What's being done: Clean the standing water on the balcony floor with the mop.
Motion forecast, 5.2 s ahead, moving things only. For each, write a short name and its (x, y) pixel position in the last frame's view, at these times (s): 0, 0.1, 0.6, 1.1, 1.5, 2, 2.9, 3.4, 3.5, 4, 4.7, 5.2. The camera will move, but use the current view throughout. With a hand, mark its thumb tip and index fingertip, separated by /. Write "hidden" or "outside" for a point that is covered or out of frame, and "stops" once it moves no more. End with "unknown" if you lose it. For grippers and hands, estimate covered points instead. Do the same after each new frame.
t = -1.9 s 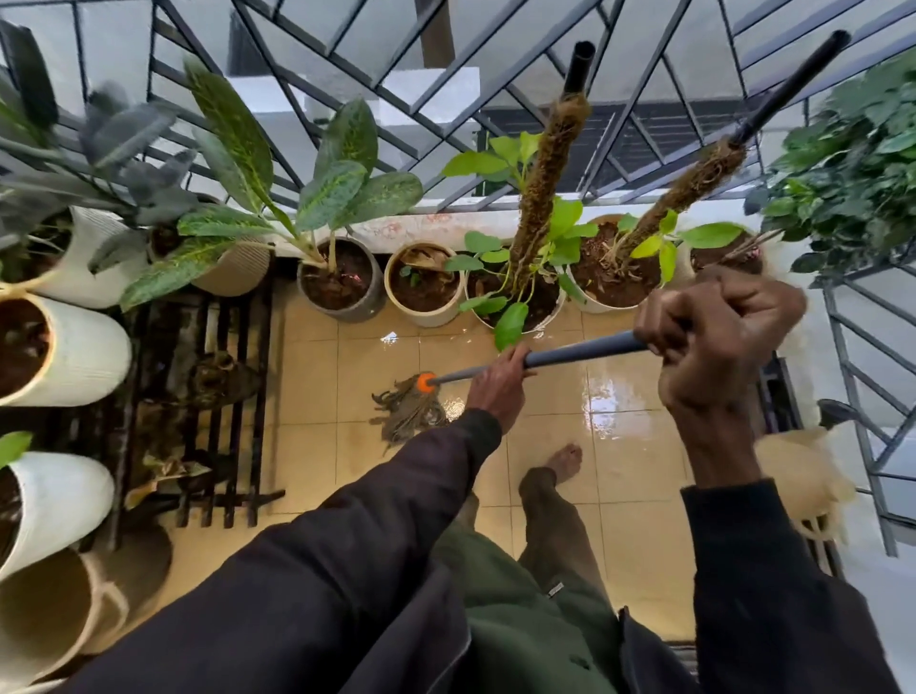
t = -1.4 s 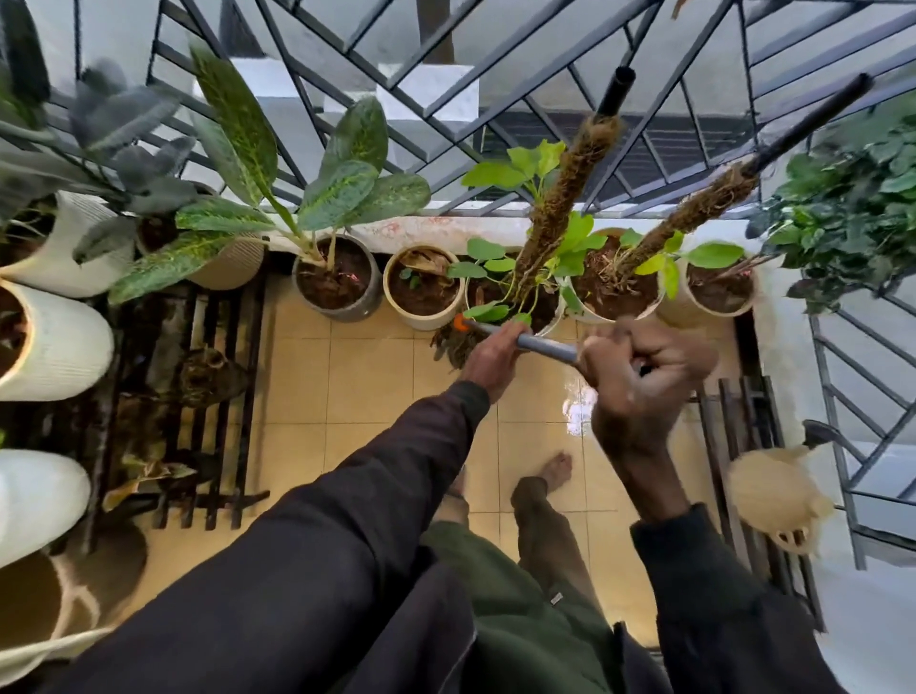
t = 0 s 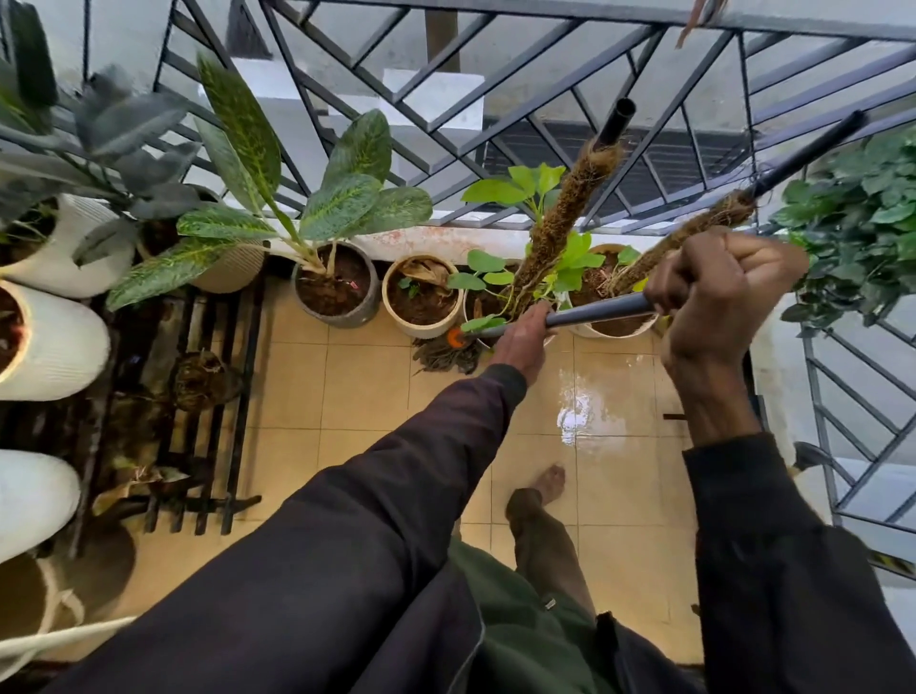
string mop with grey handle and orange fittings: (544, 322) (548, 326) (485, 392) (515, 328) (531, 326) (489, 402) (523, 362) (496, 393) (515, 376) (506, 376) (360, 360) (349, 292)
left hand: (538, 334)/(546, 320) (539, 338)/(546, 327) (483, 400)/(493, 380) (520, 340)/(527, 324) (529, 336)/(535, 325) (486, 405)/(497, 380) (520, 363)/(530, 351) (483, 397)/(496, 377) (501, 379)/(518, 359) (497, 377)/(514, 356) (395, 371)/(397, 350) (387, 307)/(396, 289)
right hand: (665, 247)/(682, 278) (683, 239)/(702, 269) (624, 311)/(645, 342) (605, 278)/(597, 316) (652, 252)/(663, 281) (626, 331)/(653, 364) (647, 296)/(659, 331) (621, 343)/(656, 384) (676, 330)/(707, 377) (638, 338)/(667, 373) (406, 317)/(404, 357) (364, 197)/(336, 231)

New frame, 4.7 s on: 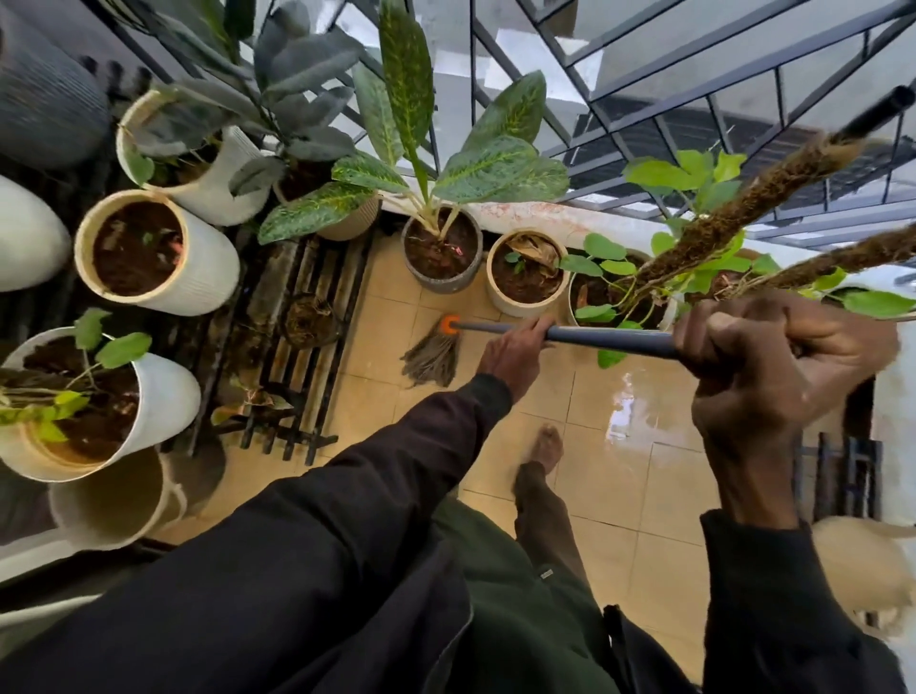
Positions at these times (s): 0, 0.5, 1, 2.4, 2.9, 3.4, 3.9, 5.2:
string mop with grey handle and orange fittings: (547, 333) (538, 262) (490, 327) (490, 328) (476, 308) (464, 277) (386, 303) (331, 261)
left hand: (539, 347)/(546, 328) (540, 282)/(552, 265) (498, 340)/(504, 319) (515, 338)/(514, 328) (501, 316)/(505, 310) (498, 292)/(503, 287) (425, 322)/(430, 308) (375, 285)/(375, 278)
right hand: (696, 304)/(733, 348) (650, 167)/(640, 201) (612, 222)/(628, 244) (594, 239)/(599, 276) (573, 252)/(565, 295) (531, 185)/(511, 220) (425, 199)/(427, 220) (335, 131)/(327, 140)

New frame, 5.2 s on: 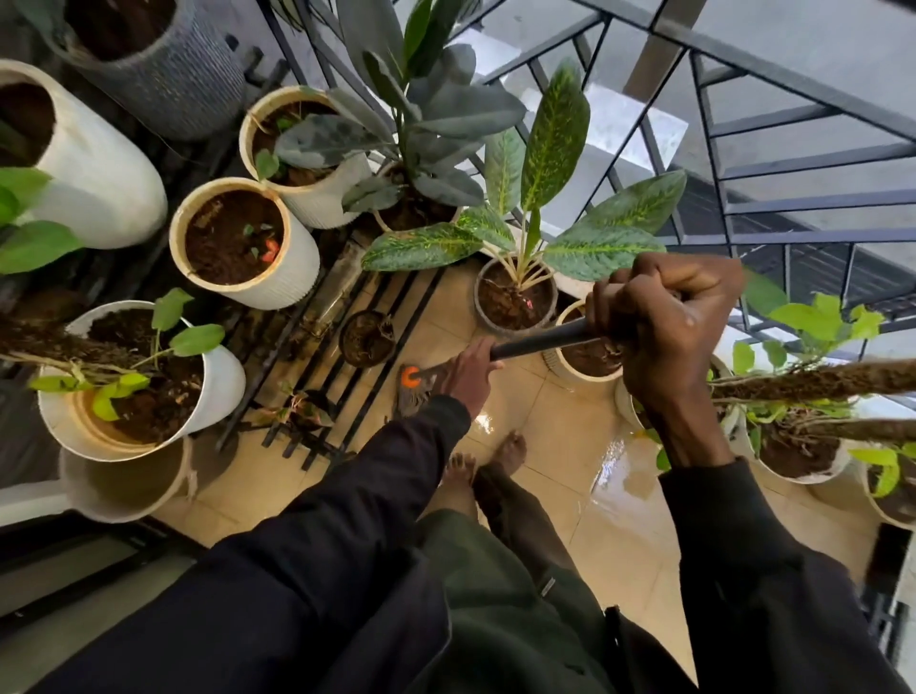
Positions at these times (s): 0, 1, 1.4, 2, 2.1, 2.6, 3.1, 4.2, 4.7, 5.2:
string mop with grey handle and orange fittings: (492, 352) (485, 303) (513, 287) (541, 220) (541, 225) (503, 306) (546, 238) (526, 244) (521, 253) (491, 275)
left hand: (495, 360)/(495, 352) (481, 325)/(484, 316) (499, 315)/(505, 306) (527, 250)/(539, 245) (527, 256)/(536, 247) (491, 332)/(499, 318) (534, 260)/(545, 258) (517, 269)/(533, 259) (508, 280)/(518, 271) (483, 299)/(493, 284)
right hand: (606, 275)/(632, 308) (587, 209)/(583, 239) (624, 166)/(621, 205) (646, 131)/(643, 171) (648, 129)/(655, 148) (636, 209)/(642, 230) (662, 167)/(658, 192) (625, 187)/(609, 223) (605, 170)/(598, 229) (616, 142)/(610, 173)

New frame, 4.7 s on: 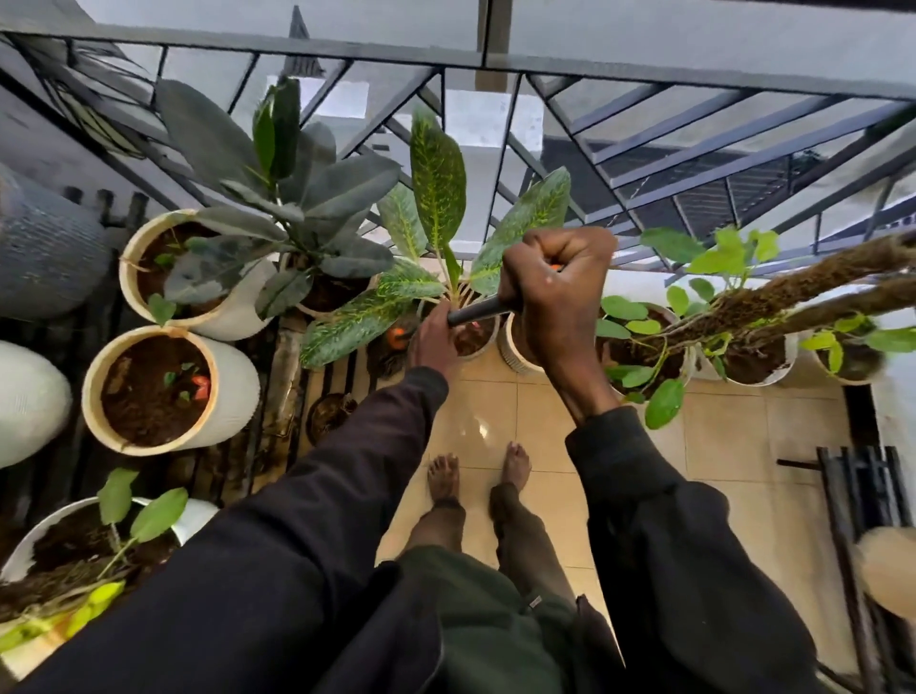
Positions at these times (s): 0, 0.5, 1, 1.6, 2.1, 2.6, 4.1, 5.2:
string mop with grey handle and orange fittings: (452, 319) (434, 356) (405, 387) (433, 559) (431, 650) outside outside outside
left hand: (449, 334)/(455, 322) (434, 363)/(437, 344) (416, 385)/(421, 369) (450, 522)/(431, 503) (445, 573)/(425, 553) (378, 671)/(367, 640) outside outside
right hand: (502, 249)/(517, 298) (503, 228)/(510, 266) (442, 320)/(453, 365) (493, 528)/(522, 592) (396, 667)/outside outside outside unknown

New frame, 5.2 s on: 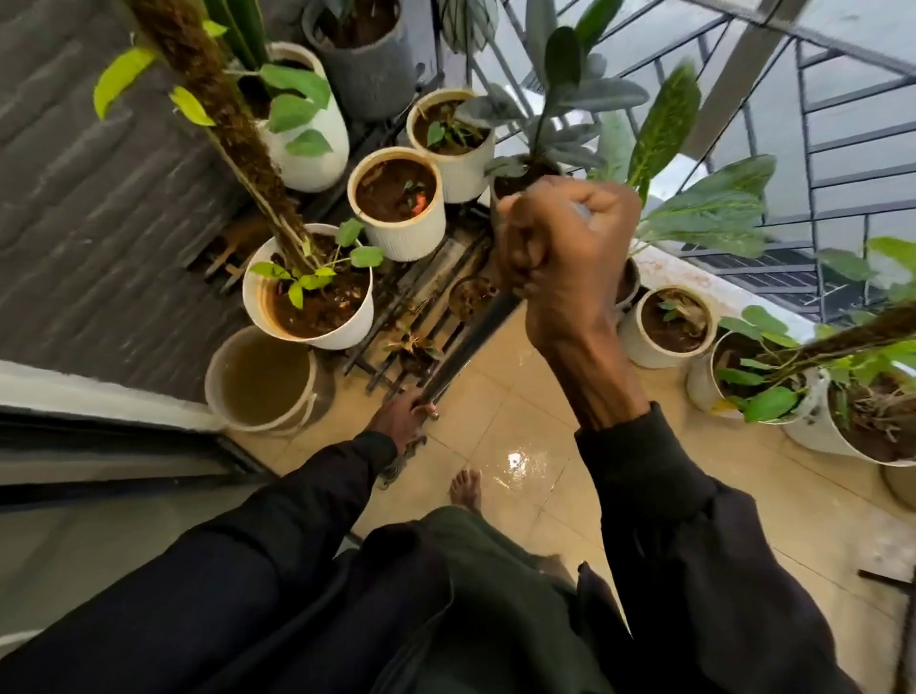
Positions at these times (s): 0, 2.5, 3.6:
string mop with grey handle and orange fittings: (429, 393) hidden outside
left hand: (435, 408)/(430, 403) outside outside

